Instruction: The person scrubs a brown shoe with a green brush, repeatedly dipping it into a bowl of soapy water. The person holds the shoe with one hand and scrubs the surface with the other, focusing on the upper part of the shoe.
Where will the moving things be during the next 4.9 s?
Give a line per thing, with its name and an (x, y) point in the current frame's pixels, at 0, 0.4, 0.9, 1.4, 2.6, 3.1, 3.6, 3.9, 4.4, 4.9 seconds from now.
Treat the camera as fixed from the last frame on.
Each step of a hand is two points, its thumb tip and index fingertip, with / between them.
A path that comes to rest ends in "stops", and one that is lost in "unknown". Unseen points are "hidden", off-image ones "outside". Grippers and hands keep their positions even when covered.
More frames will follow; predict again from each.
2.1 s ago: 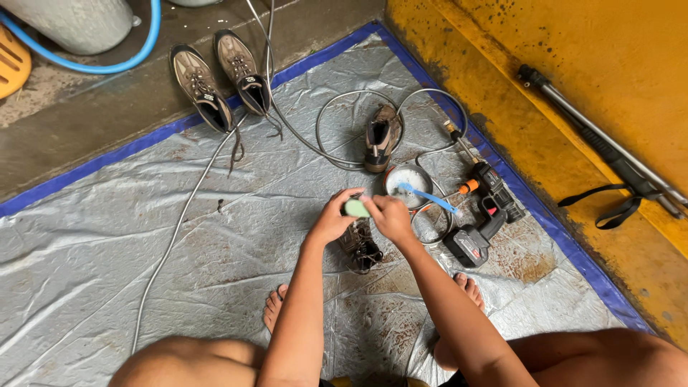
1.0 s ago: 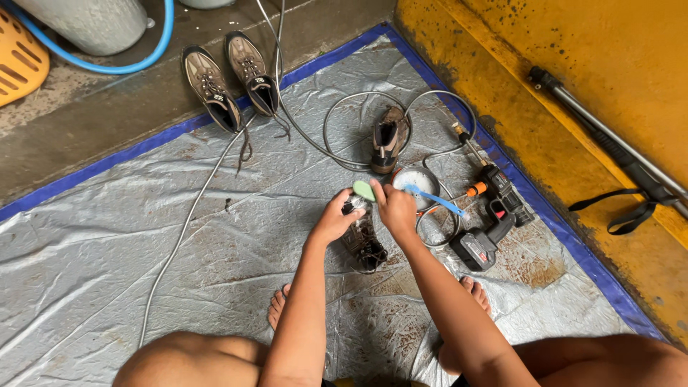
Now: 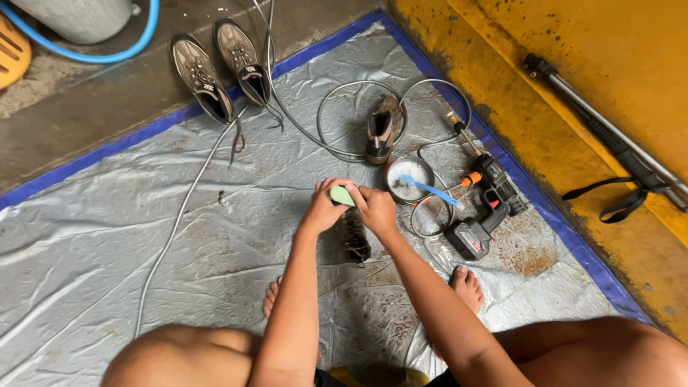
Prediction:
brown lace-up shoe: (354, 230) (350, 230) (345, 231) (345, 233) (339, 228) (342, 224) (348, 222) (351, 225) (351, 223) (345, 216)
green scrub brush: (343, 196) (346, 194) (337, 196) (337, 194) (359, 218) (359, 205) (347, 194) (344, 200) (339, 208) (336, 231)
left hand: (354, 205)/(353, 183) (350, 207)/(349, 186) (347, 209)/(346, 191) (346, 214)/(343, 194) (340, 213)/(339, 194) (329, 192)/(339, 186) (341, 195)/(349, 181) (335, 198)/(344, 188) (339, 189)/(343, 182) (338, 189)/(342, 181)
right hand: (347, 187)/(358, 204) (355, 186)/(357, 206) (343, 183)/(352, 208) (343, 187)/(352, 202) (361, 214)/(358, 242) (364, 200)/(358, 228) (352, 182)/(362, 206) (346, 194)/(367, 196) (339, 200)/(359, 197) (334, 223)/(352, 214)

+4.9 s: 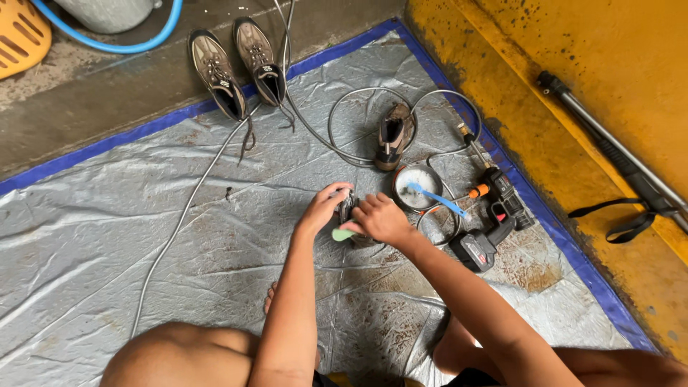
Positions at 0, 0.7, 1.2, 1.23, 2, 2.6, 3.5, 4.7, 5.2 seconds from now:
green scrub brush: (344, 233) (353, 224) (352, 214) (352, 217) (353, 234) (352, 217) (356, 226) (348, 220) (349, 233)
right hand: (342, 225)/(361, 217) (348, 222)/(369, 212) (349, 214)/(371, 206) (348, 219)/(369, 211) (350, 233)/(371, 226) (349, 216)/(372, 212) (353, 226)/(373, 217) (345, 219)/(367, 212) (345, 232)/(365, 220)

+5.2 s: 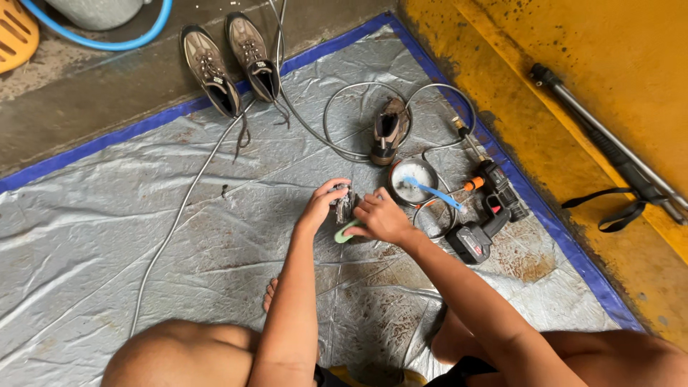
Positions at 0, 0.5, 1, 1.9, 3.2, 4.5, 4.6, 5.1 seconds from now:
brown lace-up shoe: (347, 212) (357, 223) (361, 215) (354, 210) (366, 221) stops
green scrub brush: (347, 231) (353, 204) (361, 195) (354, 190) (355, 194) (362, 190) (363, 196) (355, 201)
left hand: (348, 194)/(352, 183) (347, 190)/(350, 182) (353, 217)/(348, 183) (362, 210)/(342, 177) (347, 226)/(350, 181) stops
right hand: (343, 231)/(363, 218) (354, 206)/(374, 202) (364, 193)/(378, 203) (361, 202)/(360, 182) (362, 202)/(355, 189) (365, 202)/(361, 186) (367, 206)/(362, 189) (361, 210)/(353, 191)

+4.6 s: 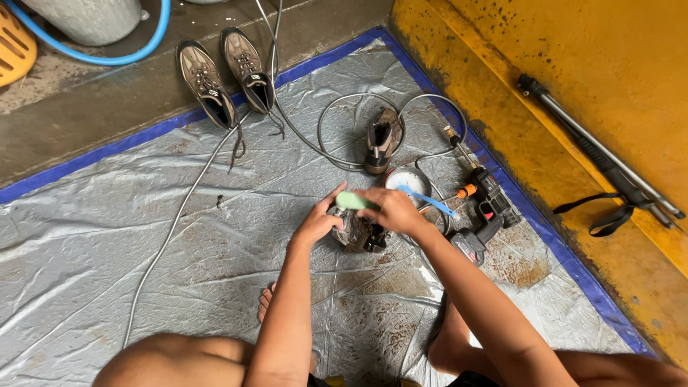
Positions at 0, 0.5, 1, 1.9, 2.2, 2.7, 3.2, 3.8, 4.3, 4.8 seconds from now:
brown lace-up shoe: (359, 229) (356, 229) (355, 229) (350, 232) (349, 234) (345, 237) (342, 239) stops
green scrub brush: (354, 201) (345, 206) (346, 196) (343, 198) (344, 196) (362, 205) (359, 208) (346, 212) (342, 209) (347, 206)
left hand: (339, 233)/(343, 187) (335, 230)/(341, 183) (337, 228)/(341, 184) (343, 216)/(339, 191) (345, 218)/(340, 194) (343, 222)/(346, 201) (341, 226)/(347, 204) stops
right hand: (357, 211)/(353, 194) (352, 215)/(344, 196) (350, 210)/(346, 191) (348, 209)/(347, 192) (348, 206)/(348, 189) (365, 214)/(364, 196) (361, 219)/(361, 201) (349, 223)/(345, 205) (345, 220)/(341, 202) (347, 217)/(348, 198)

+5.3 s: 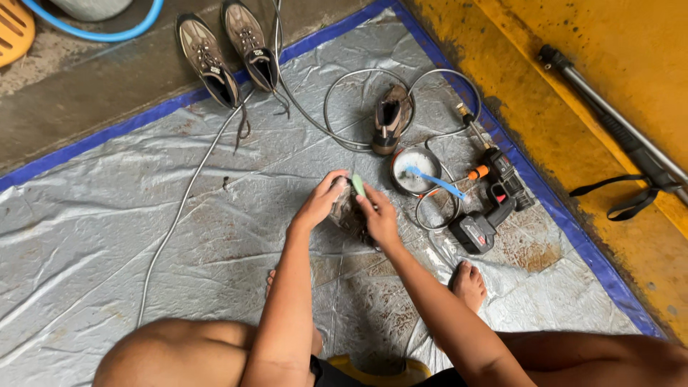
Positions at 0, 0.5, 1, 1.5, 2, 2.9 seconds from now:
brown lace-up shoe: (350, 213) (352, 204) (350, 191) (343, 196) (341, 196) (359, 215)
green scrub brush: (359, 186) (364, 185) (347, 196) (357, 196) (354, 195) (350, 220)
left hand: (343, 183)/(348, 173) (354, 189)/(345, 175) (342, 177)/(343, 174) (334, 183)/(337, 179) (342, 191)/(334, 182) (358, 256)/(345, 208)
right hand: (357, 195)/(363, 183) (363, 195)/(369, 181) (347, 207)/(351, 188) (358, 207)/(362, 191) (354, 205)/(359, 190) (355, 230)/(353, 213)

